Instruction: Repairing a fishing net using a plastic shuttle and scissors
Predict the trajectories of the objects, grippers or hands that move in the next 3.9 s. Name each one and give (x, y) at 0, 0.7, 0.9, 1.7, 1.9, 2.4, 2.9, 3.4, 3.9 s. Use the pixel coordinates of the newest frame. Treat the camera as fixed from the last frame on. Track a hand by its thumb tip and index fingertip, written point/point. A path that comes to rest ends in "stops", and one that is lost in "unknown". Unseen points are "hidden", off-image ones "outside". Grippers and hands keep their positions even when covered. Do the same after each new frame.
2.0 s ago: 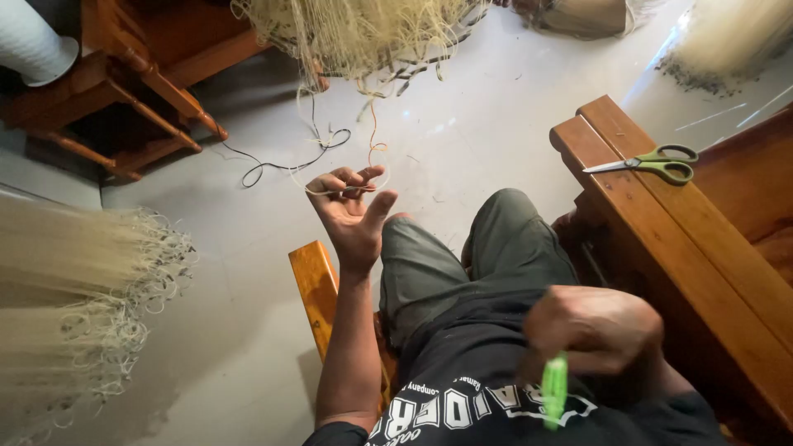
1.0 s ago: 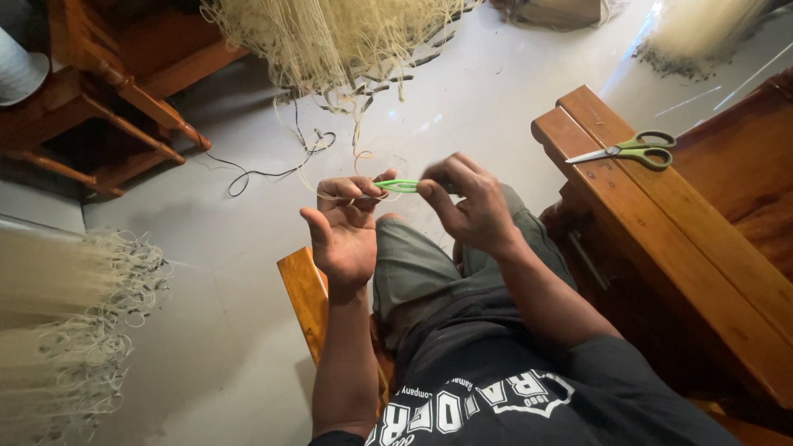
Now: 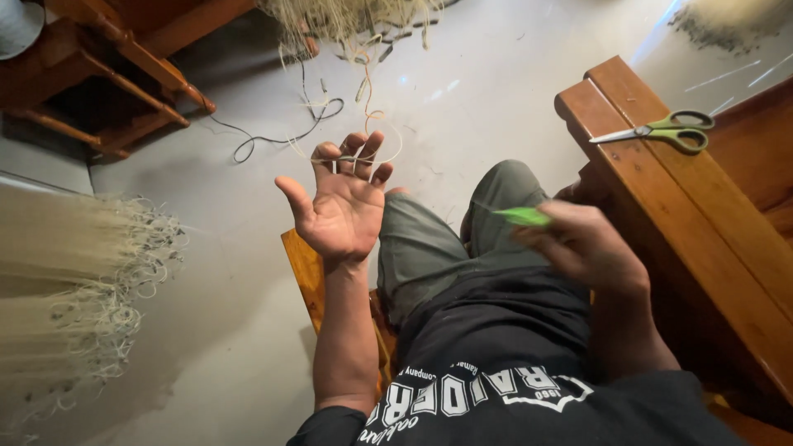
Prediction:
green plastic netting shuttle: (530, 217) (500, 141) (444, 181) (425, 223) (432, 233) (455, 252) (452, 226) (418, 183) (417, 149)
pale nylon fishing net with weighted line: (351, 159) (361, 162) (365, 162) (373, 161) (372, 166) (376, 171) (358, 163) (345, 175) (340, 173)
left hand: (280, 186)/(331, 156) (311, 182)/(353, 162) (326, 182)/(357, 162) (374, 168)/(370, 163) (392, 163)/(373, 164) (403, 165)/(385, 166) (377, 162)/(363, 157) (361, 164)/(361, 172) (359, 165)/(360, 173)
right hand: (525, 239)/(528, 239) (473, 166)/(469, 144) (428, 199)/(422, 196) (422, 228)/(410, 217) (424, 240)/(413, 232) (428, 242)/(419, 245) (435, 231)/(424, 223) (448, 186)/(435, 165) (440, 139)/(440, 133)

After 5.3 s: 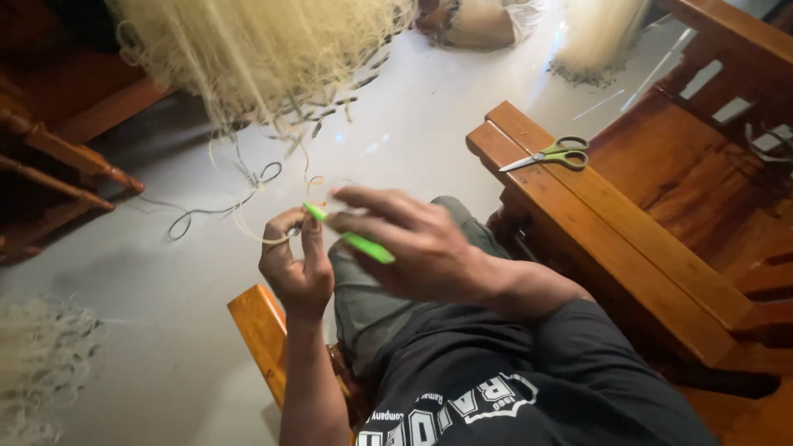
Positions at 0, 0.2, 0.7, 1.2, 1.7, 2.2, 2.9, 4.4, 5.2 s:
green plastic netting shuttle: (352, 237) (386, 216) (455, 213) (490, 212) (443, 250) (610, 220) (316, 215) (416, 258) (500, 302)
pale nylon fishing net with weighted line: (292, 232) (294, 232) (244, 231) (241, 235) (238, 248) (245, 237) (241, 244) (209, 243) (222, 243)
left hand: (313, 216)/(310, 219) (319, 217)/(315, 221) (260, 221)/(267, 226) (257, 227)/(269, 232) (273, 220)/(262, 244) (269, 214)/(272, 229) (253, 229)/(268, 248) (222, 234)/(238, 242) (257, 222)/(243, 239)
right hand: (346, 242)/(328, 224) (388, 230)/(376, 214) (680, 237)/(661, 242) (477, 217)/(481, 227) (448, 266)/(457, 263) (523, 252)/(532, 251) (334, 199)/(343, 199) (422, 270)/(435, 285) (495, 324)/(504, 300)

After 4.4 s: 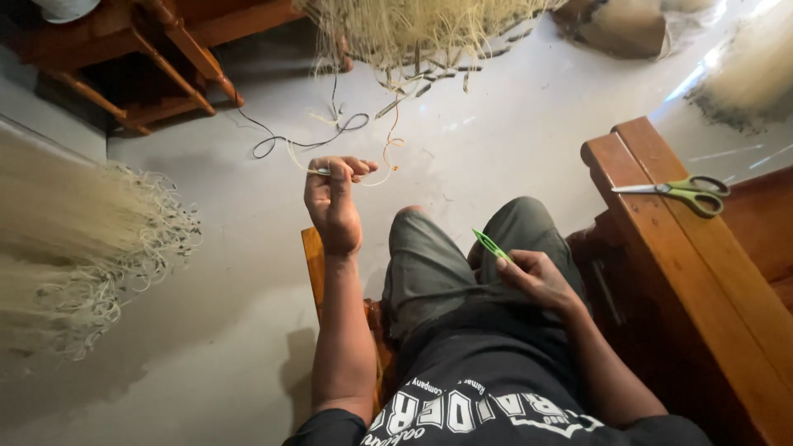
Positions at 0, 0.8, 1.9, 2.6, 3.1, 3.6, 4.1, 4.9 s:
green plastic netting shuttle: (494, 249) (637, 327) (410, 182) (591, 170) (548, 223) (733, 169) (687, 180) (684, 190)
pale nylon fishing net with weighted line: (325, 171) (337, 174) (367, 179) (339, 169) (348, 168) (409, 184) (437, 189) (444, 187)
left hand: (339, 165)/(348, 178) (374, 165)/(355, 176) (384, 175)/(389, 188) (354, 162)/(363, 172) (380, 161)/(374, 176) (440, 177)/(429, 182) (464, 186)/(462, 187) (465, 193)/(462, 184)
right hand: (497, 263)/(505, 282) (647, 350)/(626, 326) (431, 193)/(428, 146) (607, 174)/(571, 175) (530, 237)/(535, 251) (712, 186)/(695, 182) (677, 205)/(682, 188) (685, 206)/(693, 192)

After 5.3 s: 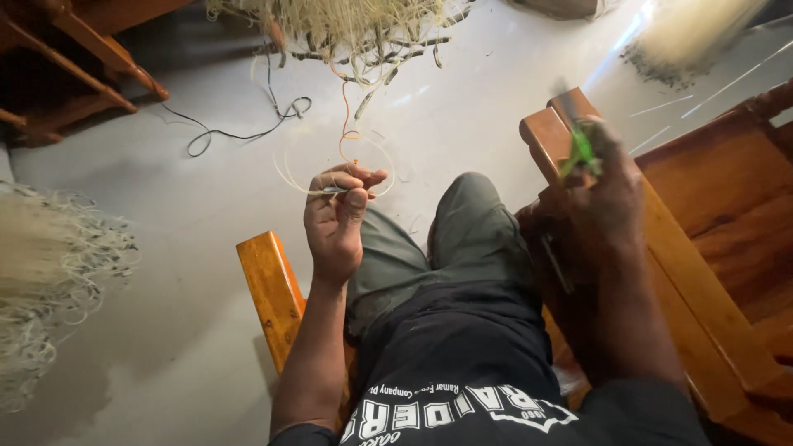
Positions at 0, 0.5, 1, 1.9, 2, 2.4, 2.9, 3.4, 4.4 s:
green plastic netting shuttle: (580, 151) (485, 185) (477, 185) (587, 139) (606, 148) (610, 156) (643, 115) (534, 93) (490, 73)
green-handled scissors: (579, 134) (466, 167) (456, 168) (564, 144) (581, 155) (572, 149) (569, 66) stops
pale nylon fishing net with weighted line: (332, 191) (339, 199) (343, 198) (295, 182) (287, 180) (259, 175) (293, 150) (425, 101) (281, 126)
left hand: (359, 191)/(357, 190) (366, 198)/(360, 195) (370, 198)/(365, 195) (313, 182)/(319, 180) (308, 177)/(313, 174) (277, 177)/(276, 174) (304, 148)/(315, 155) (468, 106)/(467, 106) (298, 117)/(279, 109)
right hand: (576, 170)/(586, 122) (478, 174)/(469, 145) (472, 168)/(456, 145) (577, 154)/(585, 144) (598, 170)/(605, 156) (597, 207)/(614, 189) (634, 131)/(625, 106) (517, 89)/(462, 87) (477, 64)/(456, 62)

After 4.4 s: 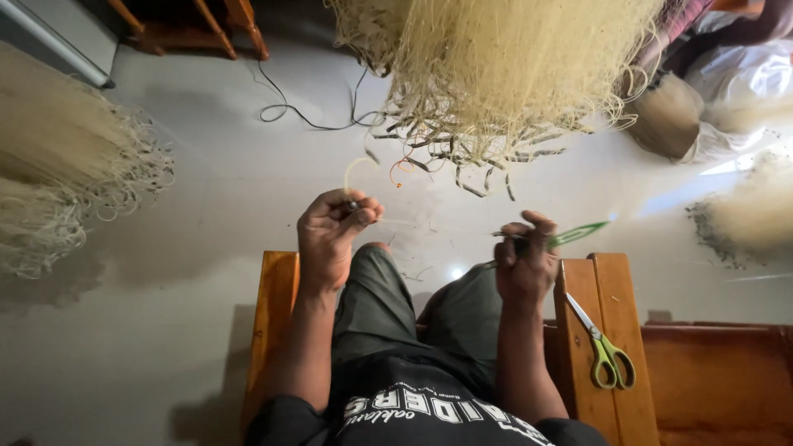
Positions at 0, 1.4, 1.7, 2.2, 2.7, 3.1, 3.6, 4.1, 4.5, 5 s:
green plastic netting shuttle: (555, 240) (638, 340) (706, 347) (589, 234) (587, 236) (520, 222) (458, 204) (450, 223) (450, 231) (476, 265)
pale nylon fishing net with weighted line: (354, 206) (563, 277) (469, 190) (392, 227) (410, 227) (400, 251) (340, 253) (309, 235) (319, 228) (415, 239)
left hand: (371, 213)/(359, 197) (574, 303)/(587, 273) (441, 153)/(445, 142) (347, 199)/(357, 185) (357, 205)/(377, 192) (348, 224)/(369, 211) (271, 233)/(291, 210) (231, 223)/(247, 194) (245, 216)/(261, 188) (370, 215)/(395, 213)
right hand: (547, 226)/(530, 215) (597, 314)/(578, 287) (686, 327)/(663, 306) (586, 217)/(569, 208) (587, 218)/(567, 209) (501, 220)/(479, 216) (434, 189)/(421, 173) (424, 214)/(430, 204) (423, 219)/(429, 213) (453, 246)/(433, 231)

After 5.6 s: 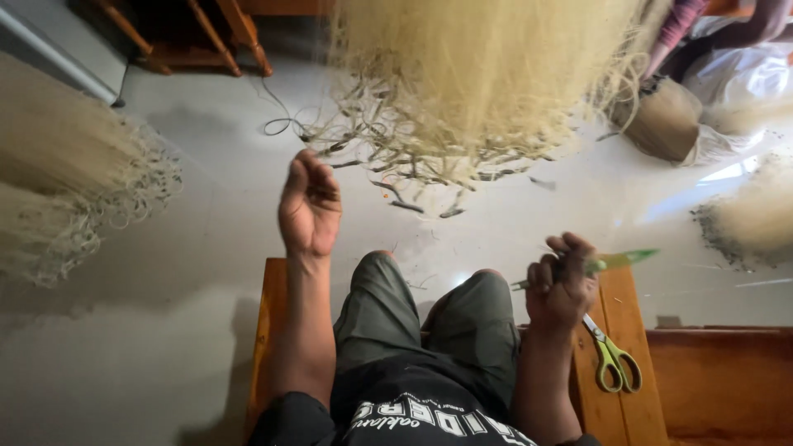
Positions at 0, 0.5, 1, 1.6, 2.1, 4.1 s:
green plastic netting shuttle: (595, 265) (520, 257) (558, 266) (579, 257) (613, 263) (726, 307)
pale nylon fishing net with weighted line: (325, 173) (336, 237) (347, 243) (381, 220) (416, 206) (571, 240)
left hand: (298, 167)/(308, 154) (189, 233)/(206, 216) (185, 210)/(210, 192) (240, 186)/(249, 174) (264, 176)/(260, 179) (526, 246)/(539, 262)
right hand: (585, 254)/(570, 240) (507, 247)/(487, 247) (545, 249)/(526, 245) (570, 237)/(556, 235) (604, 235)/(589, 236) (719, 306)/(742, 309)

